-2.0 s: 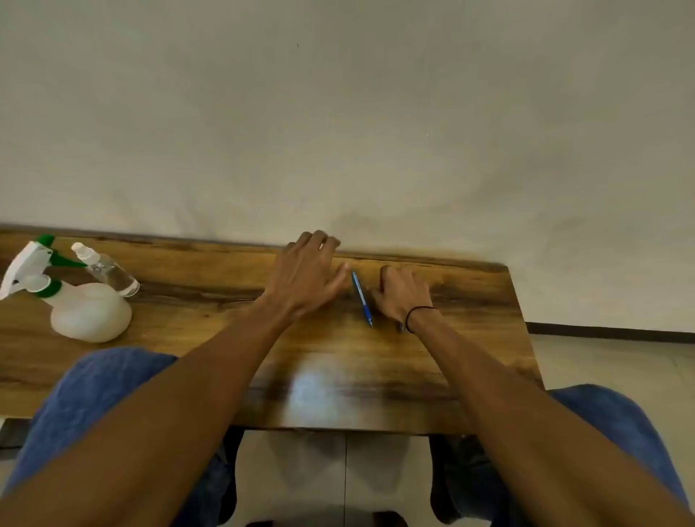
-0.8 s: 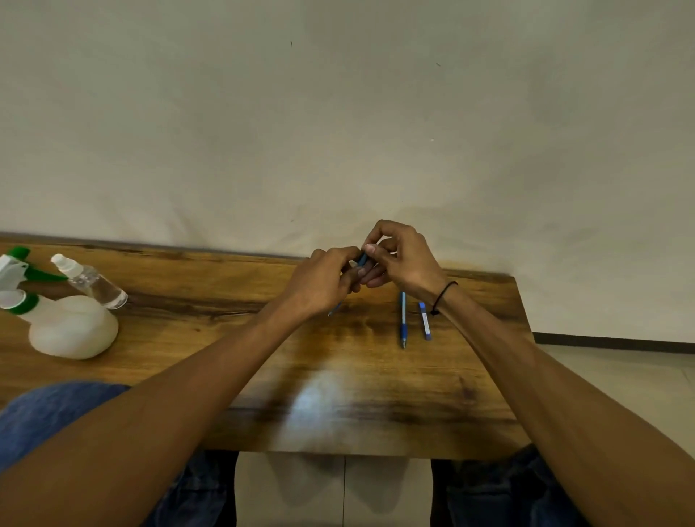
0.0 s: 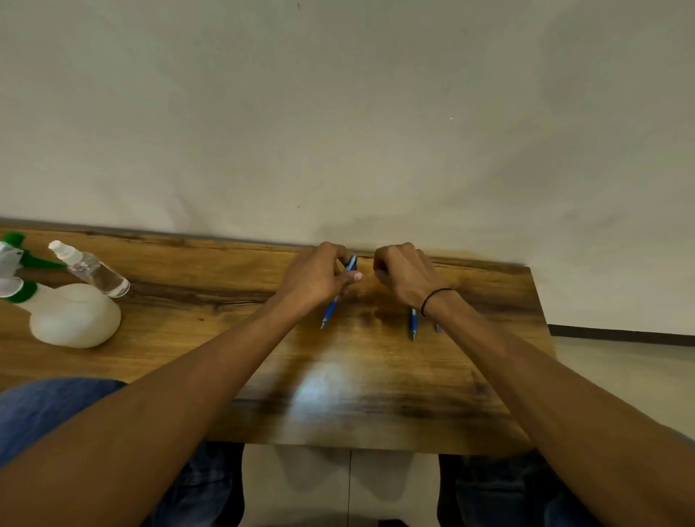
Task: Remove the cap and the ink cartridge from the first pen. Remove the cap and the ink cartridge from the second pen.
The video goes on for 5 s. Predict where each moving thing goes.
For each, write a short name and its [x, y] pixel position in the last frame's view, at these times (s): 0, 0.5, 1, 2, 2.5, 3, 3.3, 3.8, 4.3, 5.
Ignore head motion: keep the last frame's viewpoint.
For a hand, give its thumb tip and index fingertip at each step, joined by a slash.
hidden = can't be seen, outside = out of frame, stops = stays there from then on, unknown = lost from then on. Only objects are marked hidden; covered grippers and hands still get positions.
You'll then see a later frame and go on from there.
blue mechanical pencil: [339, 291] [332, 294] [341, 293] [340, 312] [343, 314] stops
small lead refill case: [437, 327] [437, 327] [437, 327] [437, 327] [437, 327] [435, 325] [408, 303] [392, 290] [395, 298] [406, 281]
small blue case cap: [432, 297] [432, 297] [432, 297] [432, 297] hidden hidden hidden [383, 263] [415, 268] [433, 302]
tiny pencil eraser plug: hidden hidden [358, 258] [361, 295] [361, 312] stops
left hand: [361, 272]/[353, 260] [348, 277]/[334, 260] [359, 279]/[350, 263] [344, 297]/[345, 289] [347, 297]/[341, 296] [353, 267]/[350, 275] [398, 266]/[391, 273] [379, 278]/[385, 264] [383, 281]/[388, 271] [391, 251]/[392, 243]
right hand: [381, 268]/[380, 273] [369, 295]/[371, 275] [360, 255]/[362, 257] [356, 307]/[362, 298] [413, 286]/[423, 271] [426, 303]/[434, 309] [388, 278]/[403, 285] [389, 267]/[388, 260] [418, 258]/[422, 266] [418, 255]/[420, 251]

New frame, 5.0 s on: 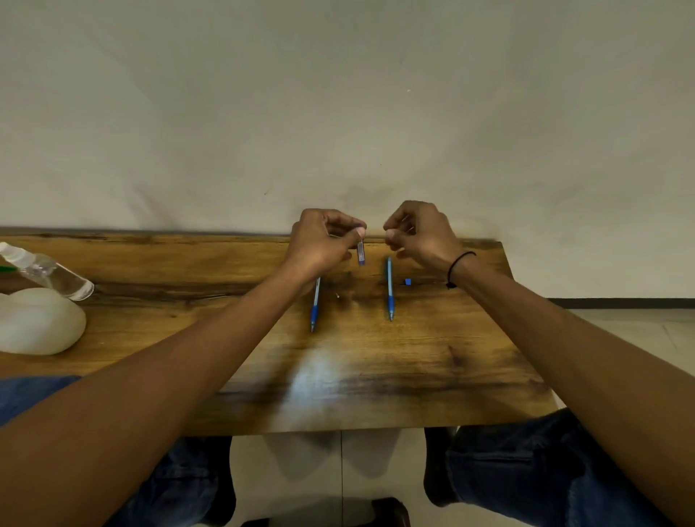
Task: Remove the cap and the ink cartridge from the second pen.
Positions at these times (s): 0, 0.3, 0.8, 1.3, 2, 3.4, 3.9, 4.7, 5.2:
small lead refill case: [361, 249] [363, 206] [347, 153] [338, 160] [344, 163] [379, 137] [386, 139] [381, 130] [399, 171]
thin pencil lead: hidden hidden hidden hidden hidden [356, 160] [353, 155] [333, 112] [348, 121]
left hand: [361, 231]/[362, 223] [360, 193]/[361, 184] [247, 138]/[343, 136] [239, 127]/[345, 123] [241, 126]/[346, 124] [349, 159]/[344, 151] [335, 158]/[335, 156] [307, 128]/[308, 129] [320, 136]/[319, 139]
right hand: [389, 234]/[391, 230] [364, 219]/[369, 208] [369, 163]/[362, 132] [363, 168]/[349, 154] [367, 168]/[349, 153] [395, 154]/[379, 148] [403, 156]/[386, 145] [388, 160]/[370, 153] [403, 199]/[408, 192]

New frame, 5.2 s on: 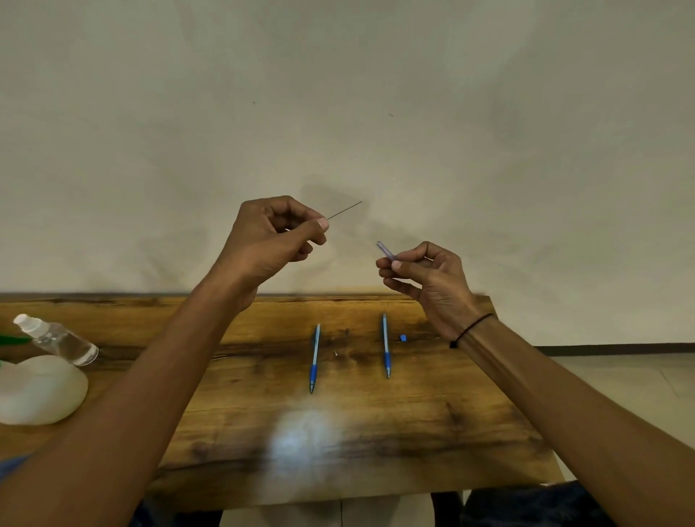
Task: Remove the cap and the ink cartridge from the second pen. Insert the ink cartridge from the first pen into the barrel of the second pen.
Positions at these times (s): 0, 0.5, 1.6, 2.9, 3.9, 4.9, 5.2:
small lead refill case: [389, 254] [415, 325] [411, 330] [361, 315] [369, 325] stops
small blue case cap: [403, 338] [403, 338] [403, 338] hidden hidden [378, 319] [374, 319]
thin pencil lead: [344, 210] [355, 220] [356, 258] [355, 269] stops
left hand: [321, 221]/[320, 224] [332, 229]/[332, 232] [346, 274]/[346, 271] [351, 287]/[351, 289] [354, 289]/[354, 288] [345, 289]/[343, 289] [348, 288]/[347, 288]
right hand: [394, 268]/[398, 263] [415, 328]/[422, 334] [409, 336]/[413, 333] [409, 313]/[401, 310] [390, 303]/[392, 297] [381, 320]/[375, 313] [376, 319]/[373, 312]

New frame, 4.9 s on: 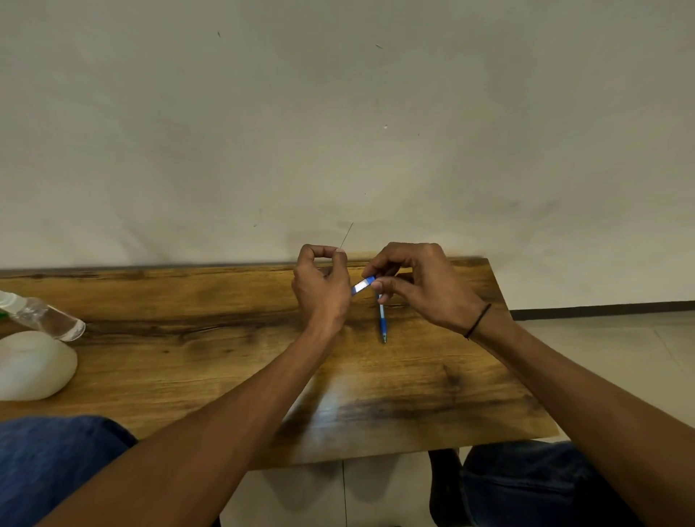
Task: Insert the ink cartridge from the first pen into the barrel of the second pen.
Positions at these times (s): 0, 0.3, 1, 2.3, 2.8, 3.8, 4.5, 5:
blue mechanical pencil: hidden hidden hidden hidden [310, 327] [319, 282] stops
small lead refill case: [359, 287] [359, 286] [389, 278] [401, 323] stops
small blue case cap: [370, 280] [367, 280] [389, 262] [404, 300] stops
thin pencil lead: [346, 236] [349, 234] [334, 229] [371, 236] [373, 237] [335, 247] [323, 257] [319, 259]
left hand: [336, 252]/[334, 252] [339, 251]/[338, 251] [328, 247]/[327, 246] [357, 254]/[358, 253] [317, 287]/[306, 299] [320, 276]/[315, 268] stops
right hand: [374, 282]/[367, 274] [368, 281]/[365, 274] [389, 269]/[394, 259] [367, 239]/[367, 241] [372, 238]/[371, 241] [338, 244]/[342, 244] [325, 249]/[328, 248] [321, 249]/[325, 248]

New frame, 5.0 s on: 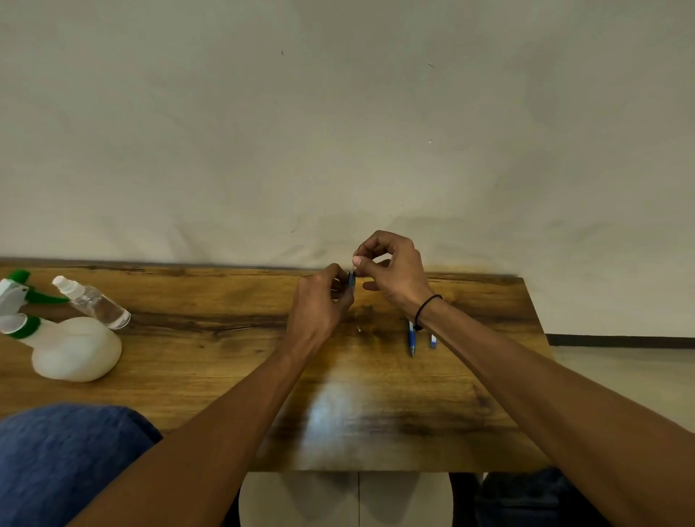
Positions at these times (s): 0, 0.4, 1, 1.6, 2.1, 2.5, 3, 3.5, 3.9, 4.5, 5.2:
tiny pencil eraser plug: [359, 330] [359, 330] [359, 330] [359, 299] [359, 270] [353, 270] [353, 273] hidden hidden hidden hidden
right hand: [356, 257]/[360, 257] [355, 264]/[358, 263] [374, 285]/[367, 283] [359, 321]/[356, 319] [367, 267]/[363, 267] [359, 264]/[357, 265] [359, 266]/[358, 269] [378, 271]/[360, 261] [365, 273]/[354, 264] [375, 306]/[365, 292] [372, 267]/[368, 268]

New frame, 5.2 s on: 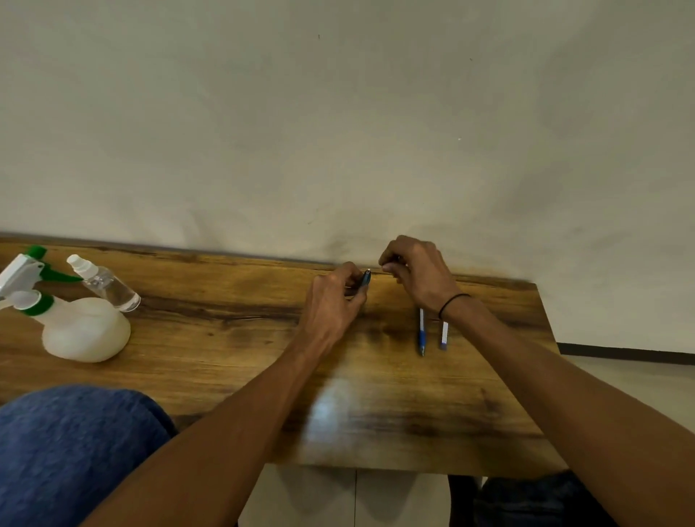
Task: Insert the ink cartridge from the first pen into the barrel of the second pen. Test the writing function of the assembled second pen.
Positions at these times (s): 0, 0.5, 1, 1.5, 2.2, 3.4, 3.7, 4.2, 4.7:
blue mechanical pencil: [364, 284] [366, 283] [365, 283] [373, 265] [505, 123] [548, 67] [565, 53] [568, 58] [583, 51]
small translucent pencil cap: [382, 266] [369, 266] [368, 272] [405, 220] [546, 27] outside outside outside outside
left hand: [362, 287]/[362, 278] [365, 287]/[361, 280] [366, 284]/[361, 279] [374, 254]/[369, 249] [379, 175]/[384, 178] [374, 148]/[376, 158] stops
right hand: [389, 264]/[385, 264] [379, 261]/[371, 263] [372, 266]/[369, 269] [374, 244]/[378, 242] [539, 1]/[517, 81] outside outside outside outside

